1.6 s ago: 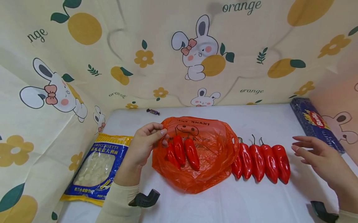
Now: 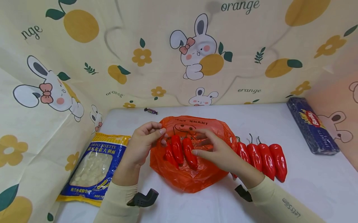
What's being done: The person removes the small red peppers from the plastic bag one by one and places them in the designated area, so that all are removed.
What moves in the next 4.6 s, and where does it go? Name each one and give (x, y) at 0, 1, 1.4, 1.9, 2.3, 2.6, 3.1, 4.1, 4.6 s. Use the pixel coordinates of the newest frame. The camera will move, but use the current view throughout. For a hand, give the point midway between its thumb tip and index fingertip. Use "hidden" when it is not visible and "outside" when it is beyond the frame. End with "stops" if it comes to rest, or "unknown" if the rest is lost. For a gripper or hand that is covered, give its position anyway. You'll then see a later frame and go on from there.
small red pepper: (189, 153) (188, 149) (188, 147) (192, 143) (198, 145) (202, 147) (216, 148) (269, 150) (292, 150)
right hand: (196, 141) (186, 150) (189, 148) (193, 141) (198, 138) (203, 138) (218, 140) (271, 137) (292, 138)

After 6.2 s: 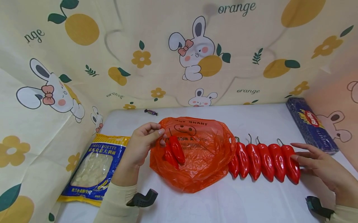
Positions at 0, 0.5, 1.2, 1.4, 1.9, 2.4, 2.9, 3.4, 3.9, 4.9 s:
right hand: (296, 150) (301, 141) (279, 135) (270, 137) (243, 139) (216, 139) (188, 143) (177, 146) (175, 150) (183, 150)

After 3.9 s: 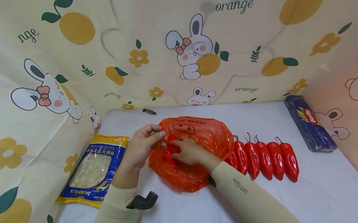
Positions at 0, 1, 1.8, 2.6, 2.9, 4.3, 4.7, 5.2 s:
small red pepper: (174, 147) (179, 151) (188, 152) (209, 149) (227, 151) (296, 146) (304, 149) (304, 152)
right hand: (174, 150) (182, 150) (188, 144) (211, 145) (229, 145) (299, 136) (307, 141) (306, 144)

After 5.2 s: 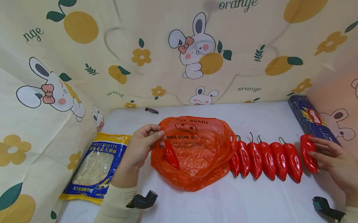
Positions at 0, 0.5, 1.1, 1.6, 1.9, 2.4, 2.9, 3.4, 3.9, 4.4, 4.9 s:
small red pepper: (308, 153) (310, 155) (307, 159) (306, 161) (307, 161) (308, 162) (309, 162) (308, 163) stops
right hand: (310, 145) (312, 145) (308, 153) (311, 151) (311, 150) (312, 152) (313, 152) (313, 153) (317, 151) (314, 137) (273, 132)

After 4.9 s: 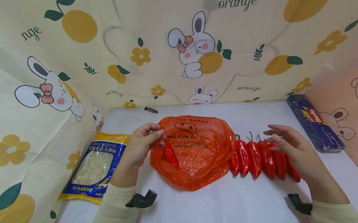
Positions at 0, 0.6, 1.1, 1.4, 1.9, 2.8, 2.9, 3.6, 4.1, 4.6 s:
small red pepper: (171, 154) (171, 154) (171, 154) (171, 154) (170, 154) (174, 154) (175, 154) (182, 152) (191, 149) hidden
right hand: (273, 132) (234, 132) (200, 138) (180, 145) (173, 151) (176, 154) (177, 154) (183, 151) (193, 149) unknown

